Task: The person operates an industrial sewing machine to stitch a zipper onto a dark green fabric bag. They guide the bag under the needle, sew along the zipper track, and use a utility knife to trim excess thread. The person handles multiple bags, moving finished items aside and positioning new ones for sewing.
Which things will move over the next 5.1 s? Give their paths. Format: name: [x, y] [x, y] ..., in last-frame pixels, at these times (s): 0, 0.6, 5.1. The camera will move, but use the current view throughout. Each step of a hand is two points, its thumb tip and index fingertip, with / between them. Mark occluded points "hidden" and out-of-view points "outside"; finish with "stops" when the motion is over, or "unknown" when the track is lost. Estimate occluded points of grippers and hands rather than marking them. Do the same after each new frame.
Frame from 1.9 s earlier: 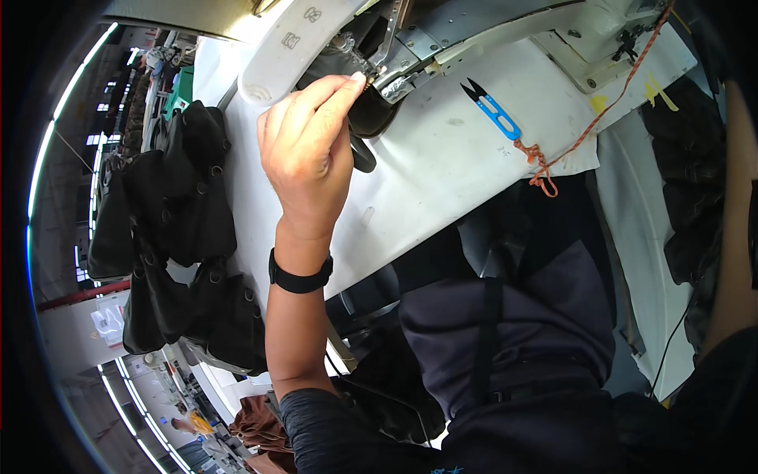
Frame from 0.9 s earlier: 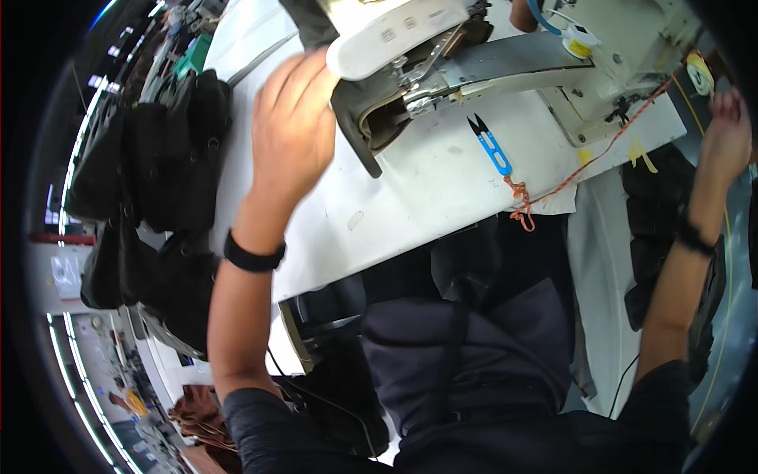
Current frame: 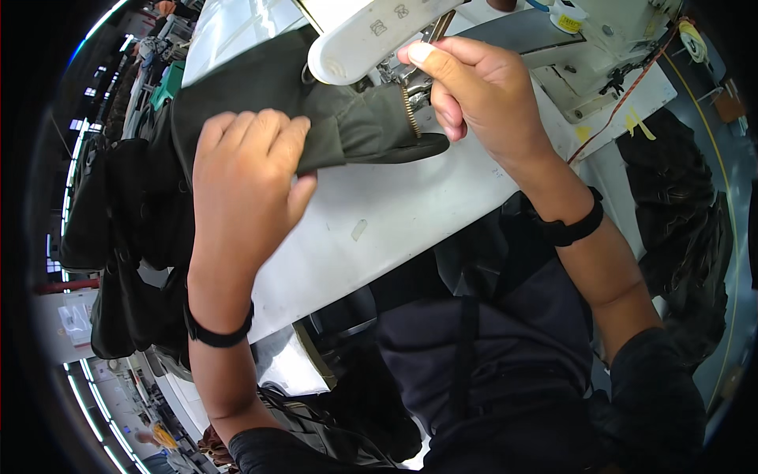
dark green zippered handbag: [284, 104] [288, 135] [388, 228]
left hand: [295, 172]/[303, 124] [343, 177]/[326, 123] [386, 99]/[388, 103]
right hand: [413, 55]/[404, 77] [430, 130]/[416, 134] unknown

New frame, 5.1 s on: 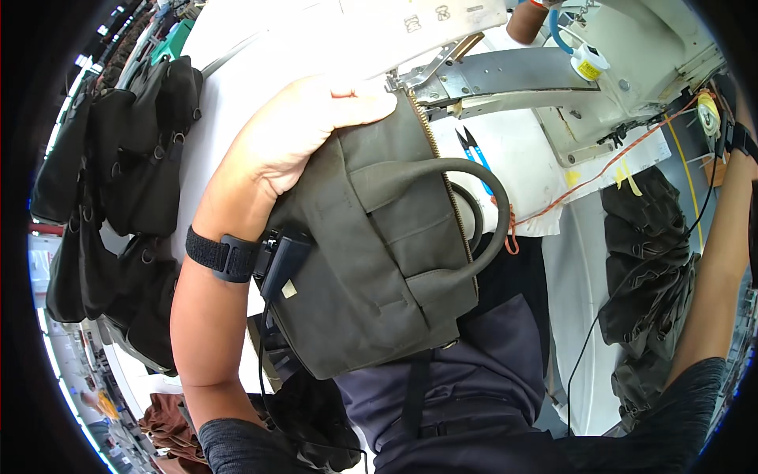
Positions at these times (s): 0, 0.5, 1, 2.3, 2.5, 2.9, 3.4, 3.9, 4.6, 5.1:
dark green zippered handbag: [361, 243] [364, 243] [364, 248] [362, 250] [361, 247] [350, 233] [354, 222] [354, 228] [364, 224] [372, 228]
left hand: [386, 107]/[387, 110] [386, 104]/[388, 90] [378, 104]/[383, 87] [373, 100]/[372, 98] [375, 98]/[377, 87] [357, 67]/[375, 55] [372, 70]/[382, 62] [373, 82]/[374, 68] [371, 57]/[370, 54] [431, 311]/[444, 283]

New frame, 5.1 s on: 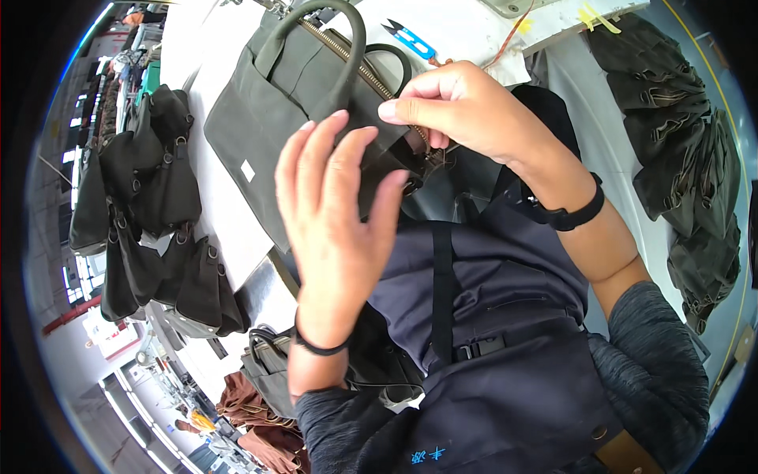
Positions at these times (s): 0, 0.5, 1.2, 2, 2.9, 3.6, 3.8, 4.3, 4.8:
dark green zippered handbag: [296, 113] [298, 115] [282, 118] [294, 124] [283, 86] [271, 77] [266, 65] [251, 63] [249, 65]
left hand: [380, 170]/[362, 130] [362, 150]/[370, 143] [368, 153]/[370, 145] [267, 190]/[235, 160] [402, 156]/[332, 99] [364, 114]/[316, 67] [360, 108]/[315, 62] [349, 93]/[310, 49] [341, 99]/[303, 59]
right hand: [384, 113]/[398, 128] [372, 118]/[386, 142] [367, 129]/[409, 150] [375, 120]/[393, 157] [379, 121]/[415, 159] [351, 83]/[367, 122] [349, 78]/[363, 116] [331, 65]/[340, 102] [324, 73]/[346, 103]

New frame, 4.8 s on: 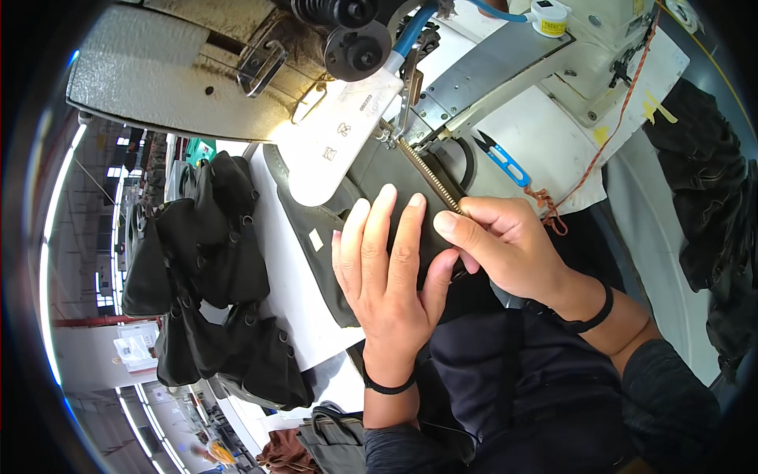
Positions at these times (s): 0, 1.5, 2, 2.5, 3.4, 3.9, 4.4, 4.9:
dark green zippered handbag: [355, 196] [361, 212] [355, 209] [349, 208] [319, 200] [312, 193] [327, 206] [316, 193]
left hand: [457, 249]/[418, 201] [428, 239]/[424, 202] [435, 253]/[428, 212] [435, 245]/[430, 202] [404, 194]/[393, 166] [394, 181]/[390, 161] [436, 191]/[395, 143] [391, 172]/[385, 153]
right hand: [443, 223]/[461, 252] [451, 209]/[444, 231] [452, 222]/[443, 242] [450, 218]/[445, 241] [419, 167]/[421, 193] [415, 154]/[405, 172] [430, 144]/[416, 150] [424, 160]/[413, 164]

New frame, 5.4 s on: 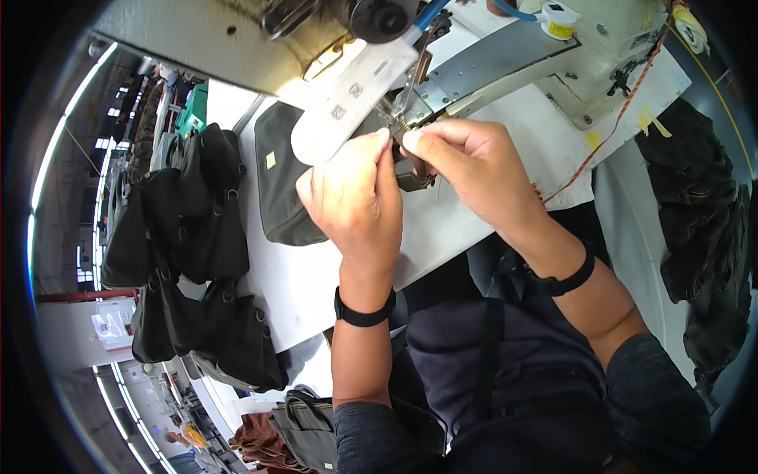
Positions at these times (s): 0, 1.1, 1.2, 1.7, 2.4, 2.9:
dark green zippered handbag: [296, 166] [309, 156] [313, 156] [334, 172] [386, 232] [377, 244]
left hand: [385, 149]/[384, 136] [401, 153]/[379, 128] [390, 192]/[356, 149] [328, 222]/[306, 193] [415, 275]/[376, 262] [379, 147]/[357, 155]
right hand: [413, 138]/[408, 155] [423, 164]/[444, 133] [393, 175]/[406, 139] [409, 160]/[418, 136] [443, 126]/[433, 109] [446, 121]/[435, 116]

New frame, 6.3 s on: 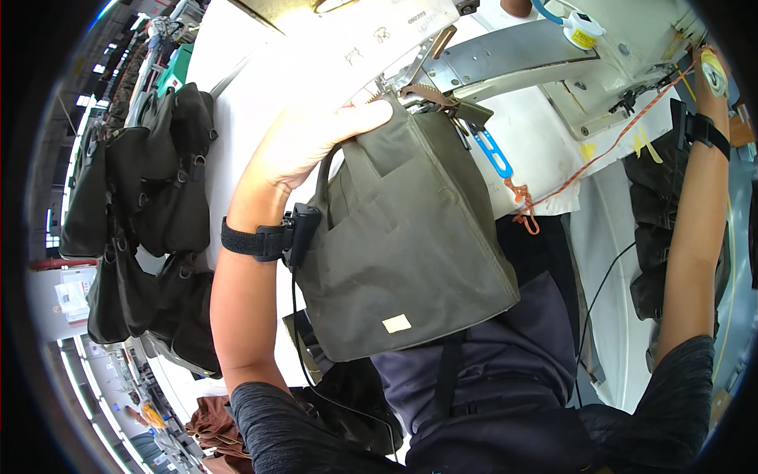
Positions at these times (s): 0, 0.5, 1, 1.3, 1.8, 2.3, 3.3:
blue thread snips: [490, 149] [490, 149] [490, 149] [490, 151] [491, 150] [490, 151] [555, 144]
left hand: [383, 107]/[369, 121] [382, 106]/[369, 125] [385, 108]/[373, 129] [390, 103]/[378, 127] [392, 108]/[372, 123] [391, 111]/[362, 122] [381, 113]/[366, 92]

